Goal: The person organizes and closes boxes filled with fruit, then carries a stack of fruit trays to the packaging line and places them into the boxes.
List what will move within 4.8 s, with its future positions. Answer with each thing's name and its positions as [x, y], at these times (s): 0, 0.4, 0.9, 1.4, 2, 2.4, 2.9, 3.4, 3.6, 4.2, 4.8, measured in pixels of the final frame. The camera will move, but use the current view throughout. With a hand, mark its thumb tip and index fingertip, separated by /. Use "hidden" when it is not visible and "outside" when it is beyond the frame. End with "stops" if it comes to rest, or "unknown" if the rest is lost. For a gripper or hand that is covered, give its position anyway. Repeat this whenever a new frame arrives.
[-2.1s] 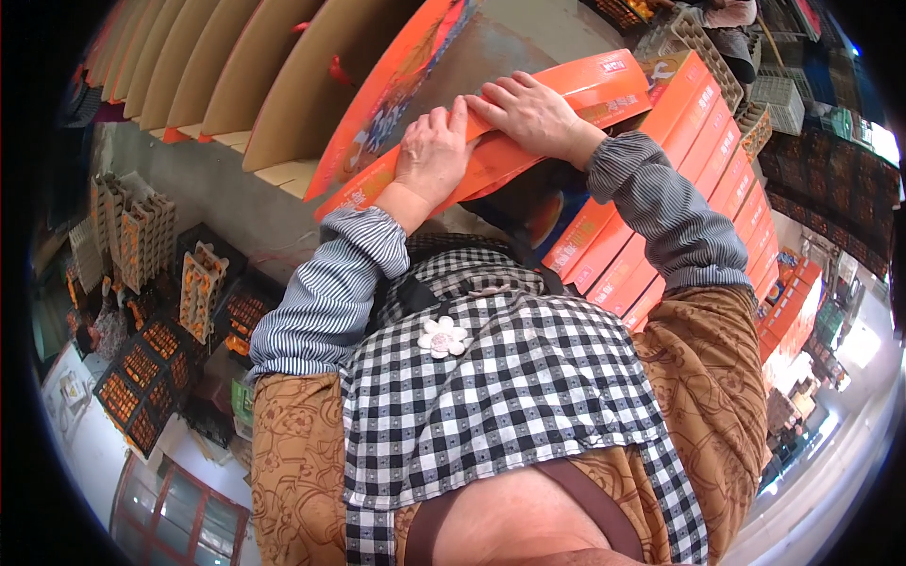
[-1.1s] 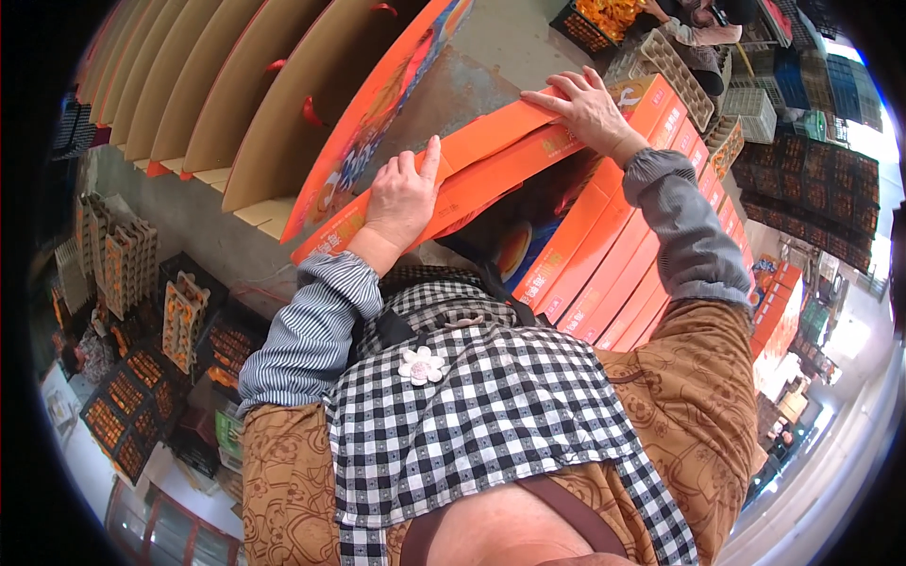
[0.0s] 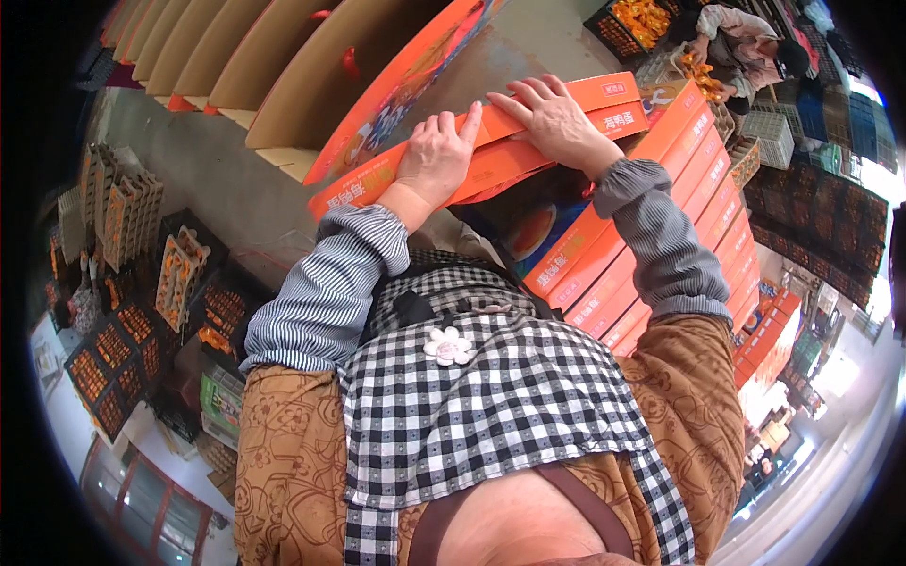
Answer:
closed orange gift box: [488, 144] [477, 152] [468, 156] [481, 151] [519, 151] [573, 174] [564, 157] stops
open orange gift box: [365, 82] [365, 82] [365, 82] [365, 82] [365, 82] [365, 82] [365, 82] [420, 40] [357, 41] stops
left hand: [459, 144]/[473, 104] [418, 185]/[415, 138] [376, 187]/[392, 158] [400, 229]/[407, 159] [457, 236]/[465, 173] [527, 233]/[545, 202] [503, 224]/[512, 180] [348, 204]/[356, 171] [334, 195]/[348, 163] [317, 193]/[340, 166] [211, 239]/[207, 225]
right hand: [521, 125]/[499, 92] [518, 119]/[495, 93] [522, 119]/[495, 91] [517, 117]/[513, 61] [576, 69]/[580, 55] [608, 69]/[606, 60] [607, 25]/outside outside outside [538, 89]/[537, 65] outside

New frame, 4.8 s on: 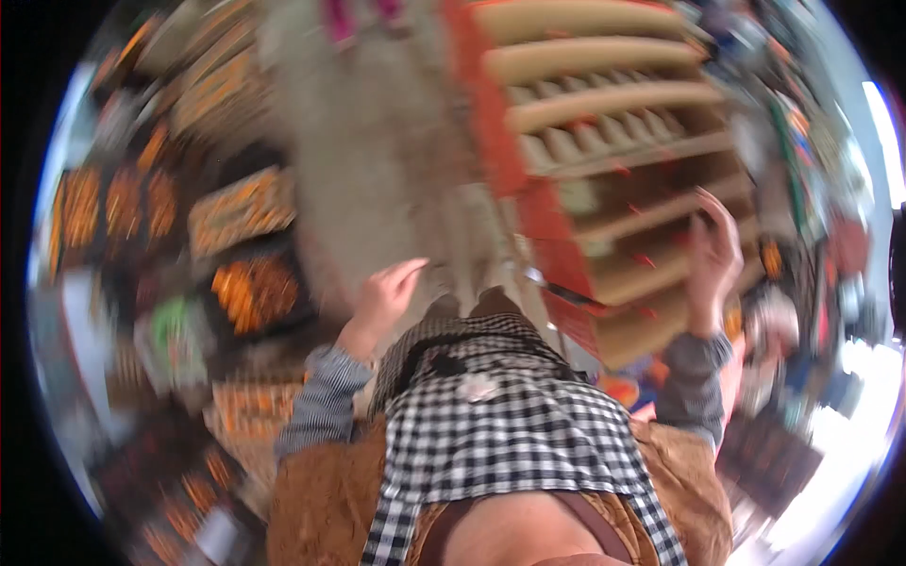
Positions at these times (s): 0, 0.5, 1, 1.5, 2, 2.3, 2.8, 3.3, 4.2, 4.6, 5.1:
pulp tray of orange-wrapped fruit: [258, 408] [258, 408] [258, 408] [258, 408] [277, 406] [277, 410] [260, 376] [253, 384] [299, 412] [303, 435] [384, 513]
pulp tray of orange-wrapped fruit: hidden hidden hidden hidden [288, 379] [285, 382] [268, 351] [272, 368] hidden hidden [321, 390]
left hand: [422, 275]/[430, 261] [398, 327]/[399, 318] [254, 440]/[257, 438] [288, 470]/[303, 467] [292, 425]/[298, 415] [301, 423]/[309, 415] [271, 373]/[277, 361] [252, 381]/[258, 364] [272, 376]/[289, 362] [283, 369]/[300, 357] [282, 377]/[299, 365]
right hand: [706, 228]/[709, 205] [554, 107]/[530, 95] [295, 228]/[292, 221] [284, 358]/[284, 345] [290, 376]/[288, 364] [293, 375]/[287, 366] [287, 361]/[279, 349] [289, 382]/[285, 367] [351, 430]/[355, 410] [328, 440]/[325, 422] [416, 533]/[437, 537]

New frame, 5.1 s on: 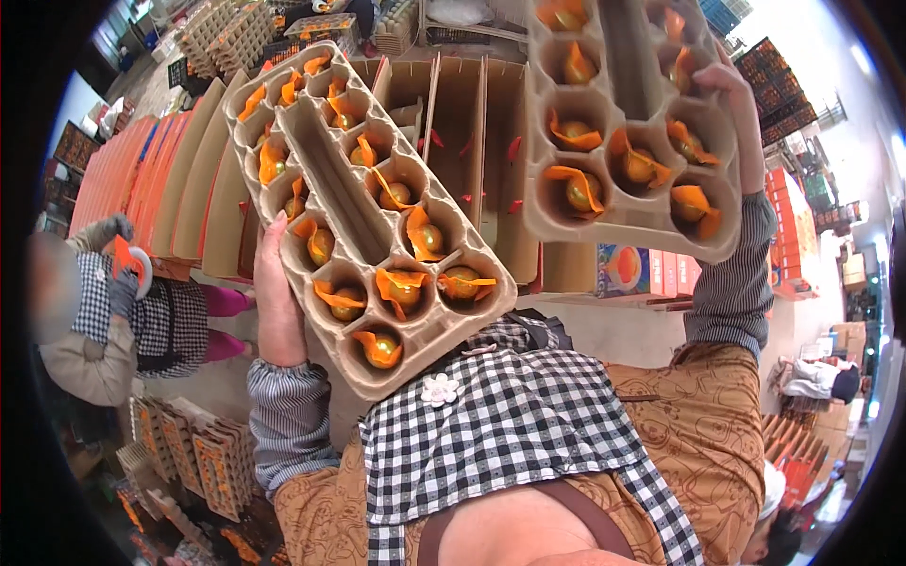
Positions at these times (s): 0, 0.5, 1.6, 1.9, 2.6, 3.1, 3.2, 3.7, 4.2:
pulp tray of orange-wrapped fruit: [633, 99] [620, 151] [535, 141] stops
pulp tray of orange-wrapped fruit: [361, 212] [372, 215] [314, 194] [318, 186] [558, 64] [528, 106] [524, 113] [489, 119] [500, 159]
left hand: [280, 214]/[303, 197] [282, 221]/[307, 203] [274, 214]/[286, 196] [280, 209]/[299, 191] [332, 226]/[301, 186] [333, 226]/[305, 188] [334, 225]/[305, 186] [337, 225]/[308, 188] [328, 228]/[298, 192]
right hand: [689, 81]/[668, 22] [653, 135]/[646, 96] [464, 129]/[456, 114] [394, 159]/[368, 133] [619, 53]/[600, 18] [562, 85]/[556, 61] [547, 79]/[541, 58] [497, 117]/[505, 94] [490, 156]/[494, 137]

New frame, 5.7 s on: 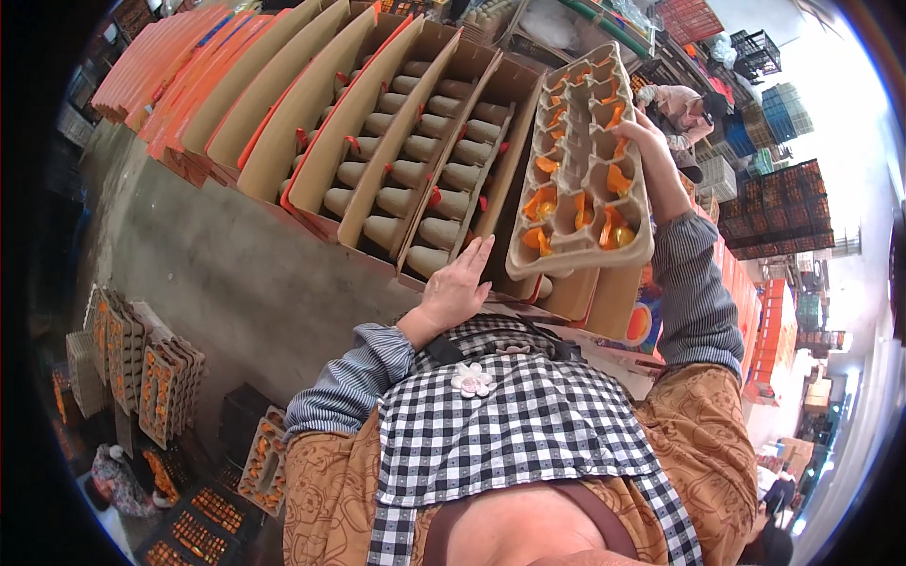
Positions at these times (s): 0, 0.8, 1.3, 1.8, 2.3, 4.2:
open orange gift box: [616, 300] [616, 300] [616, 300] [608, 231] [607, 287] [611, 287]
pulp tray of orange-wrapped fruit: [627, 231] [627, 231] [627, 231] [604, 231] [622, 277] hidden
pulp tray of orange-wrapped fruit: [583, 163] [532, 173] [523, 190] stops
left hand: [486, 285]/[487, 235] [463, 281]/[474, 236] [483, 324]/[494, 306] [571, 382]/[562, 364] [562, 371]/[550, 365] [594, 330]/[584, 320]
right hand: [616, 127]/[608, 103] [508, 168]/[528, 165] [672, 202]/[675, 185] [625, 153]/[625, 132] [673, 228]/[671, 218] [656, 210]/[650, 199]

